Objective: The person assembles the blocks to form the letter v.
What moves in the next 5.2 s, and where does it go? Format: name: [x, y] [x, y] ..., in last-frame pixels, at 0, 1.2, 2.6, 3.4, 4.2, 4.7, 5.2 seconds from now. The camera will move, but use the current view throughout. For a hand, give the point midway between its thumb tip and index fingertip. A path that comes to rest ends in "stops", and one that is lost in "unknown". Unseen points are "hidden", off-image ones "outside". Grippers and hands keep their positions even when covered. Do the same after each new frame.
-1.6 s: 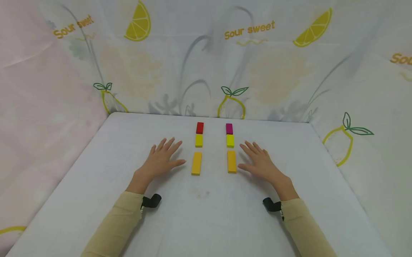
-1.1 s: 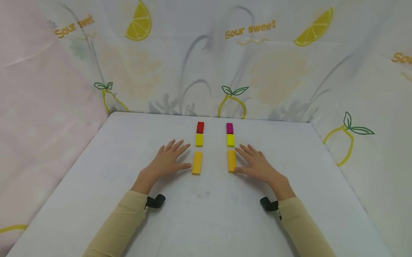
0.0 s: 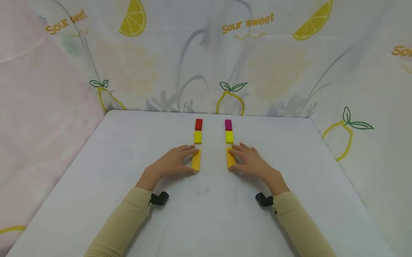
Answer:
long orange block: [196, 161] [198, 161] [206, 187] [205, 183] stops
left hand: [194, 162] [196, 164] [203, 190] stops

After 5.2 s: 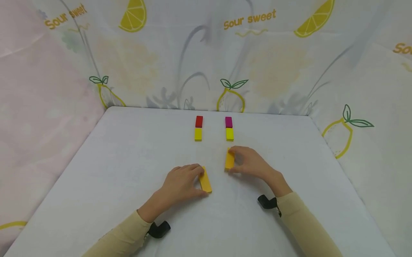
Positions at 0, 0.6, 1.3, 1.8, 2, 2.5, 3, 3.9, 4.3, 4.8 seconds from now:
long orange block: [230, 160] [227, 167] [223, 177] stops
left hand: [201, 187] [202, 186] [202, 186] [203, 186] [203, 186] [203, 185] [203, 186] [204, 187] [206, 189] [212, 192]
right hand: [225, 161] [222, 169] [219, 180] [218, 183] stops

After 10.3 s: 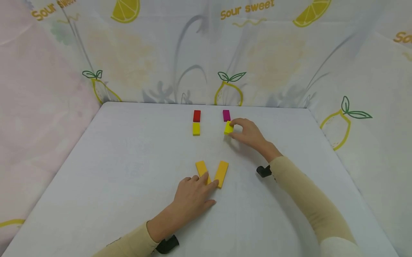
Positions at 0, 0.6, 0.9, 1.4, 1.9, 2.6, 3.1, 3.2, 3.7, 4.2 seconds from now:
short yellow block: [229, 128] [229, 130] [229, 133] [228, 138] [228, 143] [228, 145] [227, 148] [227, 149] [227, 152] [228, 153]
right hand: [227, 129] [227, 131] [227, 135] [226, 140] [225, 145] [225, 148] [225, 151] [225, 152] [226, 155] [225, 155]

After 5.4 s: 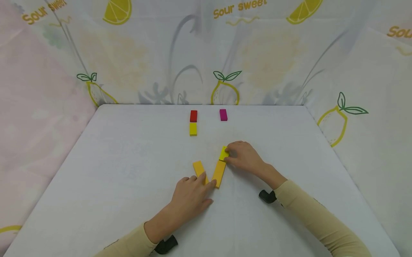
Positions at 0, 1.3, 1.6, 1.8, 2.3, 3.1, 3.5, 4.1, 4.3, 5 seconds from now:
right hand: [222, 157] [221, 158] [221, 158] [221, 158] [221, 157] [224, 145] [225, 138] [228, 130] [229, 126] [226, 119]

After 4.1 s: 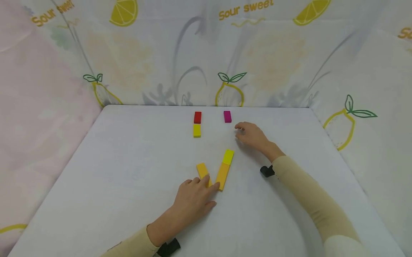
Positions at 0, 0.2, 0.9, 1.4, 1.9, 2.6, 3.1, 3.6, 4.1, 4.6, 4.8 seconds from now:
right hand: [232, 132] [233, 127] [230, 121] [229, 120] [230, 119] [224, 118] [224, 119] [224, 119] stops

